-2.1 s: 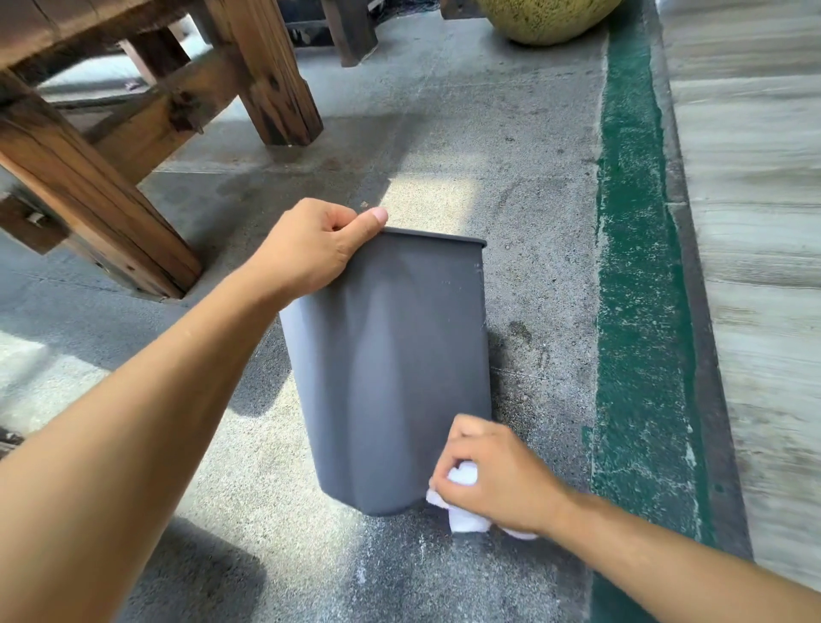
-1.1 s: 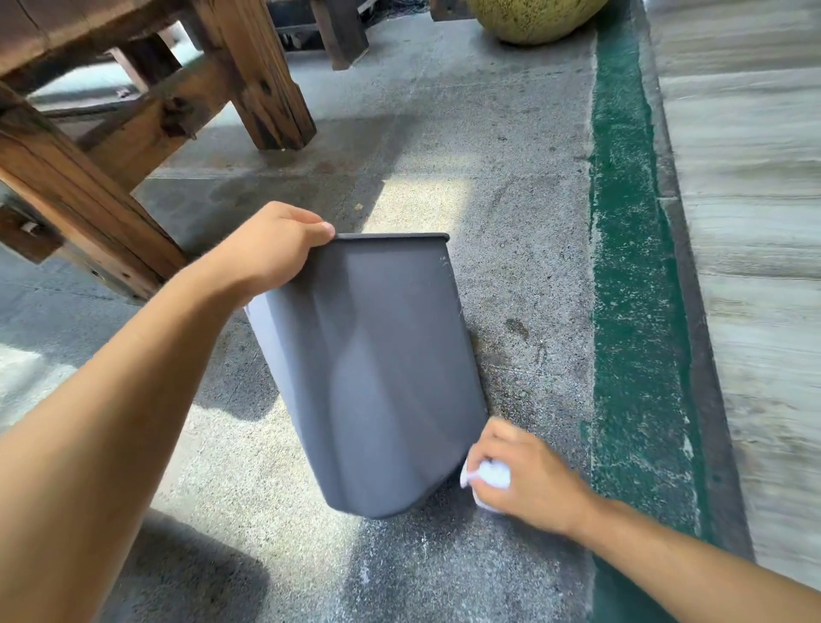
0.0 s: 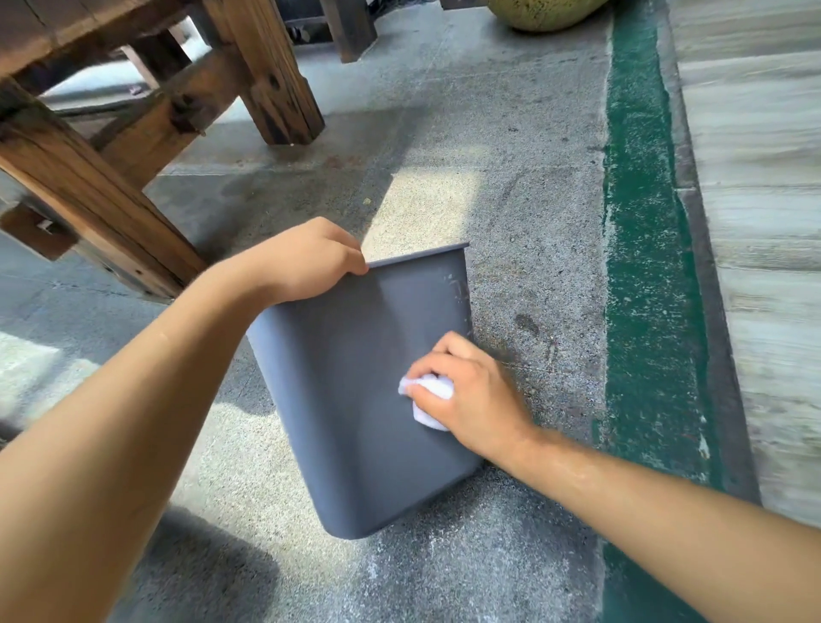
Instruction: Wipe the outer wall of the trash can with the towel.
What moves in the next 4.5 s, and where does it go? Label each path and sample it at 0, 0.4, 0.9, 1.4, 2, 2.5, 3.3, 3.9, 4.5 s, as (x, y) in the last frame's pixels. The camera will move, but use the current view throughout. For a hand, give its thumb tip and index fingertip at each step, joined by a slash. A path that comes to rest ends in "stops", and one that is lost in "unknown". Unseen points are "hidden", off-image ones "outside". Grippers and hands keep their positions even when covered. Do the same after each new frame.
gray plastic trash can: (366, 389) (365, 390) (355, 393) (420, 409) (393, 388) (421, 402) (391, 398) (404, 407) (388, 410)
white towel: (428, 398) (503, 541) (477, 355) (441, 295) (580, 461) (466, 310) (616, 466) (442, 317) (596, 556)
left hand: (358, 268)/(346, 282) (356, 274)/(376, 282) (401, 273)/(375, 297) (436, 254)/(425, 280) (367, 227)/(362, 271) (405, 242)/(394, 280) (336, 248)/(323, 277) (355, 250)/(354, 276) (349, 255)/(340, 274)
right hand: (410, 397)/(412, 392) (481, 524)/(484, 516) (447, 328)/(454, 321) (422, 296)/(425, 290) (551, 464)/(553, 461) (411, 270)/(417, 260) (562, 434)/(564, 427) (395, 268)/(401, 267) (551, 505)/(549, 503)

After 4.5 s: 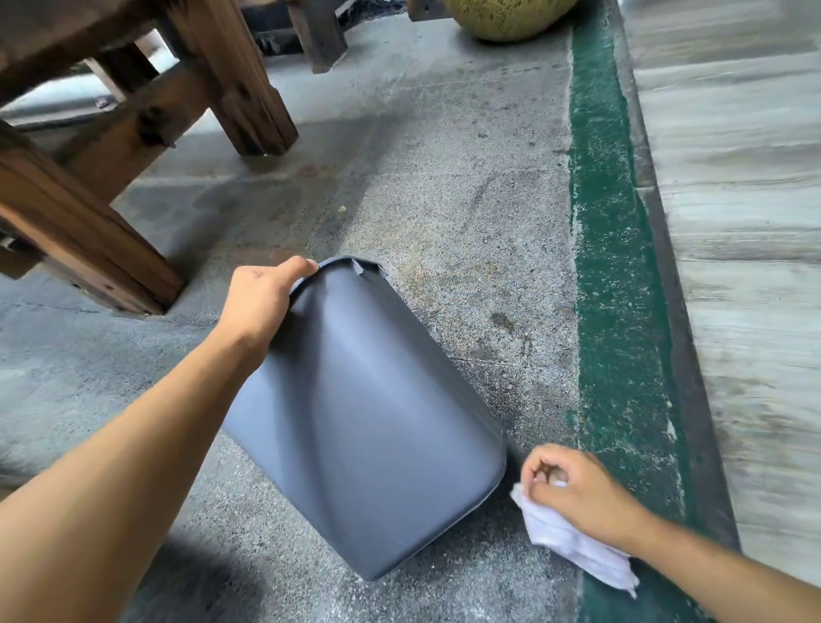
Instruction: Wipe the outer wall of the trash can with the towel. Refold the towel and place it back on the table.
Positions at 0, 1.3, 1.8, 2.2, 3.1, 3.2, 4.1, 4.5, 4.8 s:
gray plastic trash can: (366, 411) (393, 345) (370, 309) (379, 253) (311, 198) stops
white towel: (571, 540) (541, 479) (504, 441) (481, 374) (407, 428) (360, 453) hidden hidden hidden
left hand: (320, 260)/(312, 279) (486, 323)/(459, 339) (445, 336)/(448, 333) (431, 267)/(424, 277) (344, 347)/(350, 374) (311, 352)/(350, 421) unknown
right hand: (528, 494)/(526, 492) (482, 418)/(498, 418) (449, 381)/(464, 378) (436, 321)/(452, 325) (382, 338)/(378, 379) (336, 321)/(335, 390) unknown

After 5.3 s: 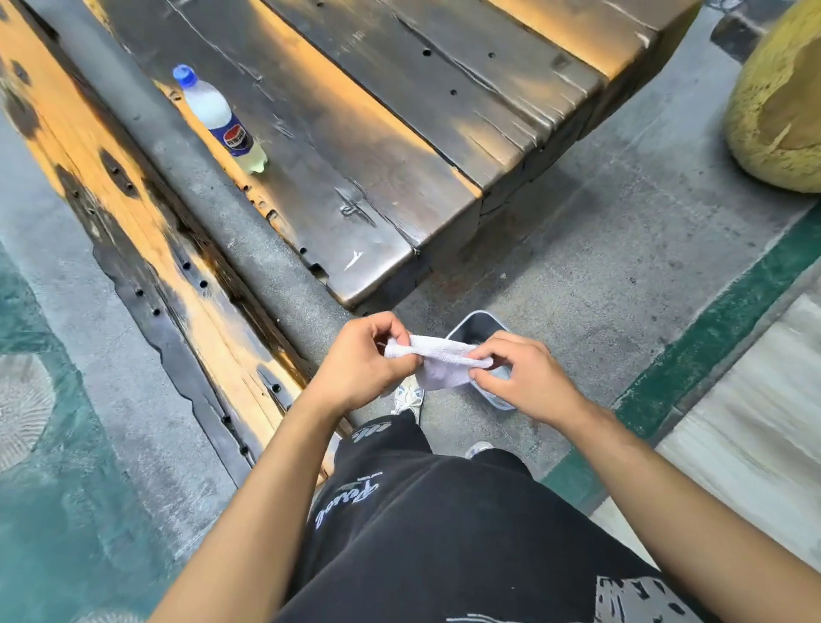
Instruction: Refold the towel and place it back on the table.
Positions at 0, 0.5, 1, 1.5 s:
white towel: (439, 360) (377, 263) (348, 250) (346, 249)
left hand: (406, 355)/(395, 347) (344, 261)/(337, 267) (325, 239)/(320, 246) (319, 272)/(311, 258)
right hand: (471, 366)/(467, 357) (400, 242)/(396, 224) (367, 245)/(370, 238) (372, 233)/(375, 219)

